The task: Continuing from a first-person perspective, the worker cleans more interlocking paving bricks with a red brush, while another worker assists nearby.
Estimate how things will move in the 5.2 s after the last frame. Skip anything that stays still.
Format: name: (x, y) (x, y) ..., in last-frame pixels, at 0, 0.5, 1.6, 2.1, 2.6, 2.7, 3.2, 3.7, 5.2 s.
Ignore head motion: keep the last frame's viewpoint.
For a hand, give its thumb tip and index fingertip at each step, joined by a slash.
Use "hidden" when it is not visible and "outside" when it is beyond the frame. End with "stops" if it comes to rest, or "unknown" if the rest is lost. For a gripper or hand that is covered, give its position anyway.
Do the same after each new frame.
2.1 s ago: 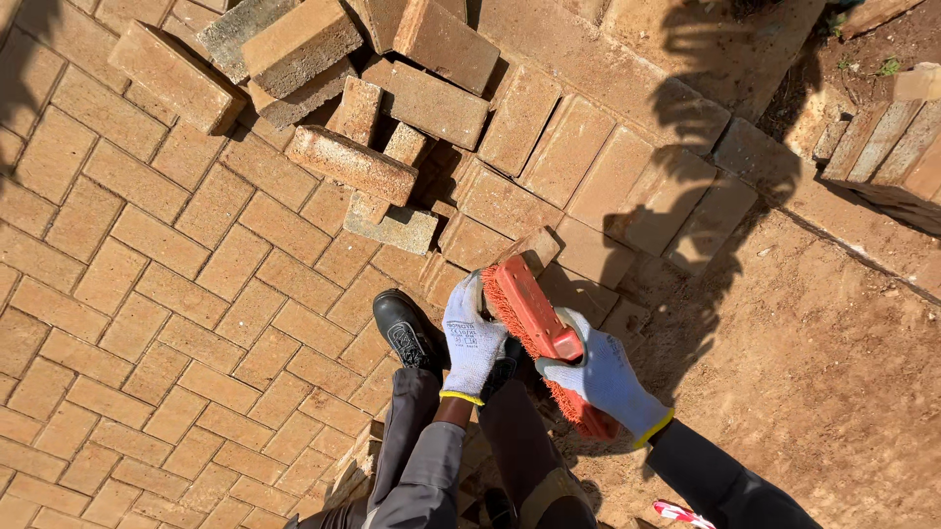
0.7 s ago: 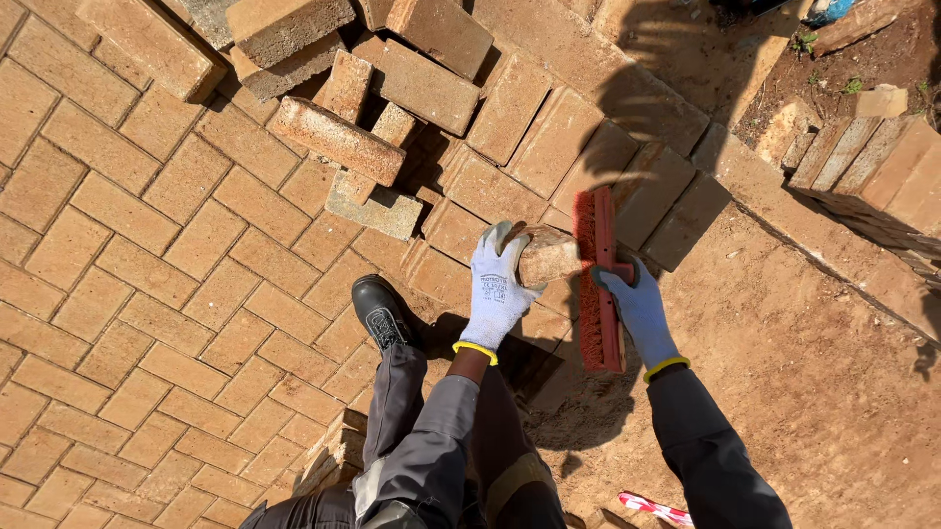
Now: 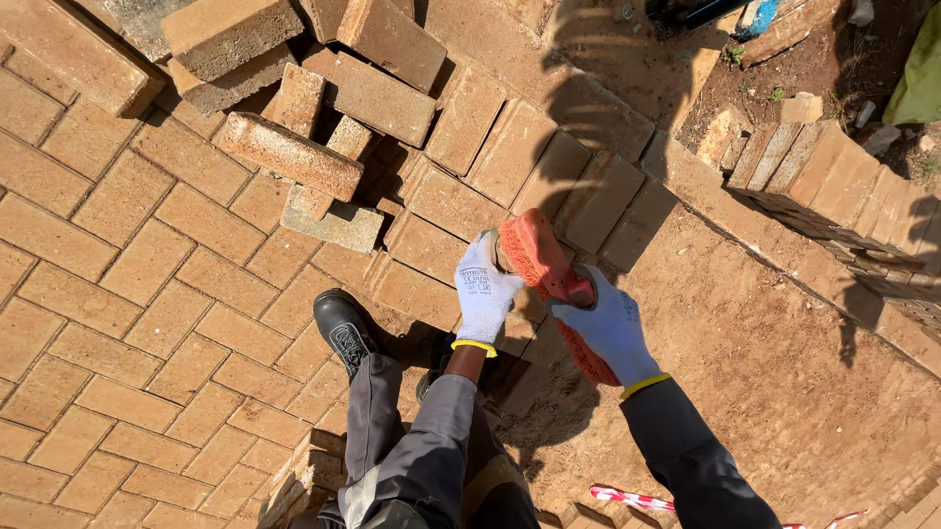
red scrub brush: (562, 294) (577, 287) (557, 227) (508, 283) (486, 301) (530, 245) (562, 241) (559, 325) (589, 401)
tan paving brick: (510, 253) (515, 253) (470, 247) (457, 261) (473, 244) (463, 251) (449, 239) (444, 244) (269, 55)
left hand: (522, 273)/(499, 231) (523, 273)/(497, 234) (438, 240)/(418, 274) (416, 249)/(406, 281) (418, 251)/(408, 287) (420, 238)/(407, 280) (418, 231)/(371, 235) (469, 255)/(451, 216) (529, 332)/(519, 349)
right hand: (549, 293)/(594, 267) (553, 298)/(587, 259) (536, 219)/(570, 206) (482, 292)/(521, 252) (477, 322)/(500, 276) (513, 243)/(542, 222) (555, 228)/(576, 224) (552, 312)/(574, 298) (596, 406)/(598, 398)

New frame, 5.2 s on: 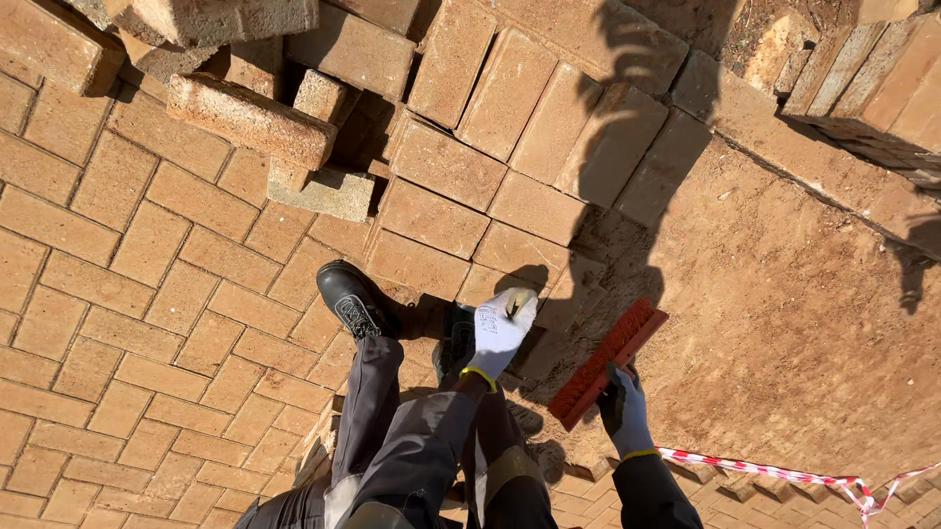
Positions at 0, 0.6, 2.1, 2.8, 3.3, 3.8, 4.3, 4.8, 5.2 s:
red scrub brush: (607, 363) (590, 279) (467, 318) (469, 312) (529, 253) (523, 300) (600, 218) (525, 254) (482, 274)
tan paving brick: hidden hidden (447, 228) (435, 231) (475, 243) (507, 209) (507, 216) (479, 221) (445, 196)
left hand: (532, 296)/(522, 314) (552, 319)/(527, 319) (437, 282)/(403, 254) (422, 287)/(393, 243) (478, 272)/(442, 210) (500, 242)/(474, 202) (504, 248)/(477, 200) (501, 250)/(470, 183) (400, 187)/(398, 220)
right hand: (615, 369)/(618, 359) (586, 291)/(597, 258) (457, 342)/(461, 275) (445, 331)/(463, 259) (520, 240)/(547, 201) (491, 321)/(536, 249) (577, 203)/(630, 156) (515, 241)/(550, 206) (469, 289)/(505, 229)

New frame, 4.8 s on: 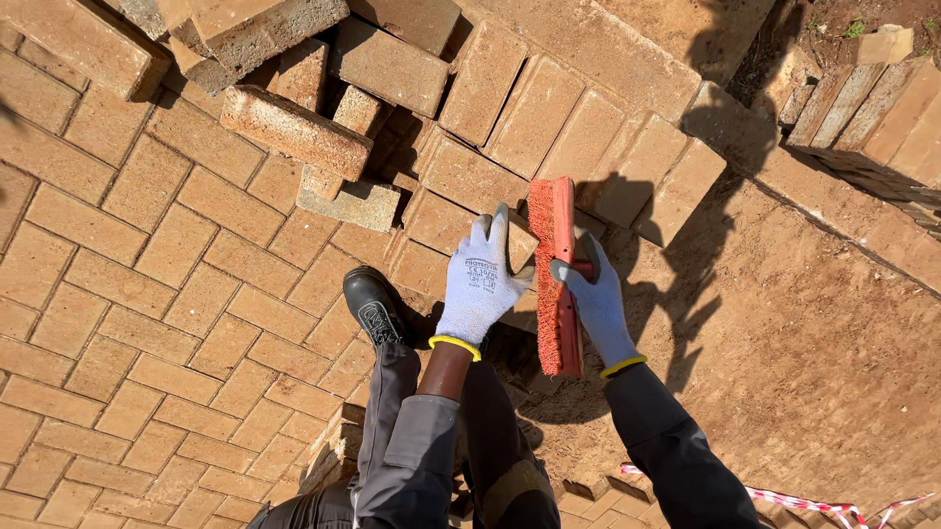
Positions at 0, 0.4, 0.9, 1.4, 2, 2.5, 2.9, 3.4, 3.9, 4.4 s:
red scrub brush: (556, 276) (517, 294) (505, 302) (547, 238) (541, 259) (591, 277) (566, 321) (531, 312) (585, 293) (609, 394)
tan paving brick: (513, 244) (480, 219) (498, 211) (483, 224) (470, 223) (475, 208) (487, 237) (479, 231) (450, 207) (253, 102)
left hand: (533, 272)/(507, 208) (444, 210)/(433, 239) (446, 218)/(446, 250) (440, 215)/(439, 243) (429, 209)/(414, 243) (522, 232)/(469, 167) (504, 261)/(488, 206) (513, 259)/(481, 219) (485, 225)/(430, 201) (383, 261)/(386, 257)
right hand: (549, 264)/(580, 232) (504, 307)/(538, 252) (484, 322)/(505, 255) (526, 231)/(565, 192) (519, 262)/(555, 213) (585, 266)/(615, 239) (558, 308)/(588, 265) (511, 314)/(542, 258) (584, 262)/(608, 250) (625, 380)/(621, 380)

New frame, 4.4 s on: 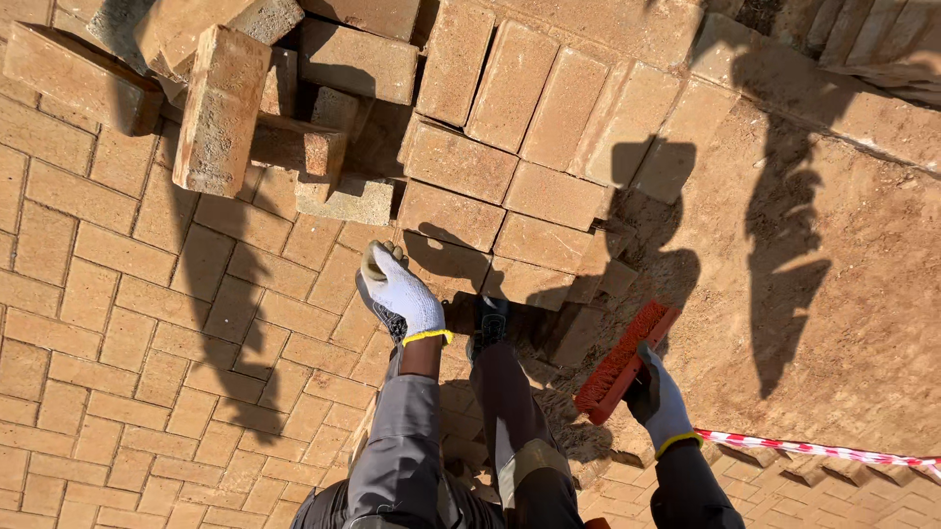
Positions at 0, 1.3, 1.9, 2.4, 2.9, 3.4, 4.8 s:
red scrub brush: (626, 361) (623, 382) (588, 252) (584, 262) (511, 305) (543, 239) (561, 329)
tan paving brick: hidden (595, 339) (502, 220) (483, 222) (488, 211) (476, 225) (488, 241)
left hand: (375, 250)/(378, 246) (601, 365)/(574, 340) (506, 273)/(471, 232) (472, 270)/(426, 224) (468, 260)/(443, 236) (469, 268)/(439, 230) (473, 260)/(458, 245)
right hand: (642, 346)/(639, 346) (642, 380)/(628, 365) (600, 265)/(612, 238) (583, 230)/(596, 249) (505, 323)/(512, 265) (526, 247)/(548, 195) (551, 327)/(569, 274)

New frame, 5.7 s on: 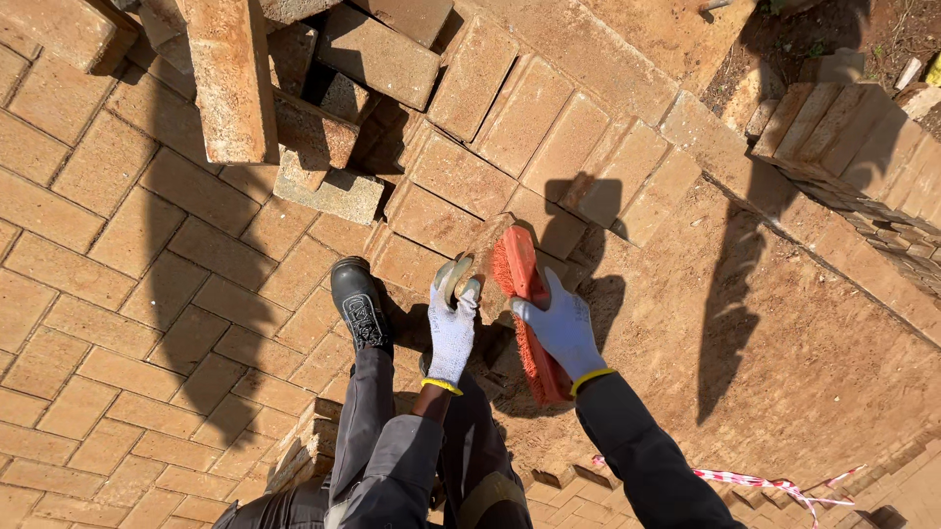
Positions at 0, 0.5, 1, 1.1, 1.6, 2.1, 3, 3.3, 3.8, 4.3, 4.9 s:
red scrub brush: (529, 313) (530, 328) (526, 347) (533, 312) (571, 311) (533, 277) (522, 293) (560, 234) (576, 293) (579, 265) (536, 326)
tan paving brick: (490, 262) (488, 258) (493, 251) (486, 256) (503, 239) (486, 235) (487, 229) (514, 226) (510, 222) (509, 217) (504, 216)
left hand: (479, 282)/(469, 261) (476, 285)/(460, 262) (477, 279)/(468, 258) (473, 275)/(462, 253) (501, 280)/(472, 241) (482, 274)/(463, 225) (484, 273)/(466, 220) (508, 271)/(492, 211) (515, 257)/(512, 206) (518, 249)/(513, 201) (505, 258)/(507, 217)
right hand: (509, 299)/(544, 270) (502, 321)/(540, 284) (497, 347)/(535, 302) (518, 307)/(550, 275) (569, 302)/(594, 271) (508, 272)/(547, 230) (507, 290)/(545, 252) (550, 223)/(585, 188) (558, 293)/(604, 246) (562, 257)/(599, 218) (519, 317)/(557, 272)

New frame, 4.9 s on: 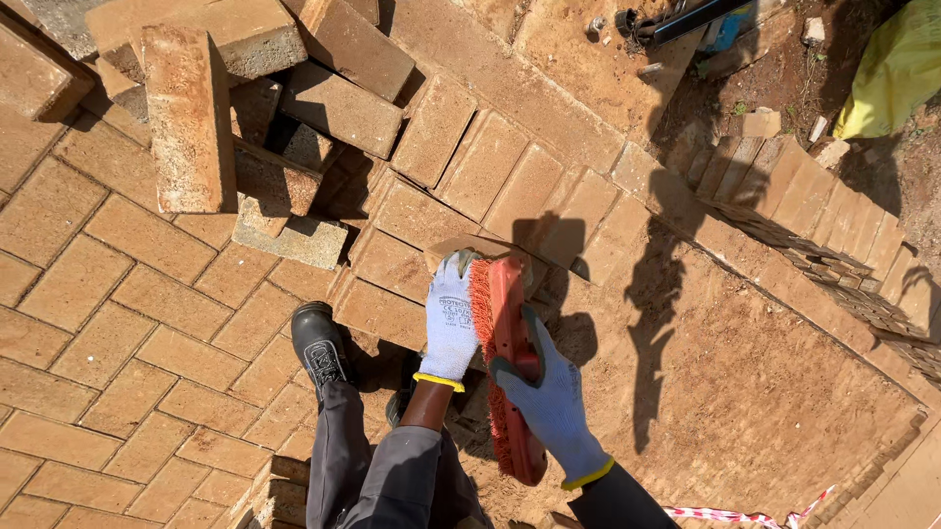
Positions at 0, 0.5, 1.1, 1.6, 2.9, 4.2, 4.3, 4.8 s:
red scrub brush: (507, 367) (487, 341) (414, 392) (469, 392) (508, 296) (554, 486) (551, 501) (542, 398)
tan paving brick: (473, 259) (462, 279) (387, 237) (372, 248) (450, 275) (371, 135) stops
left hand: (476, 300)/(476, 259) (451, 309)/(439, 287) (383, 259)/(326, 209) (427, 275)/(424, 213) (463, 299)/(429, 252) (430, 293)/(446, 295) (484, 331)/(470, 367) (503, 394)/(485, 381)
right hand: (490, 359)/(526, 313) (494, 318)/(512, 297) (398, 416)/(412, 355) (463, 383)/(480, 350) (491, 277)/(518, 240) (549, 474)/(553, 468) (549, 482)/(550, 484) (549, 397)/(549, 393)

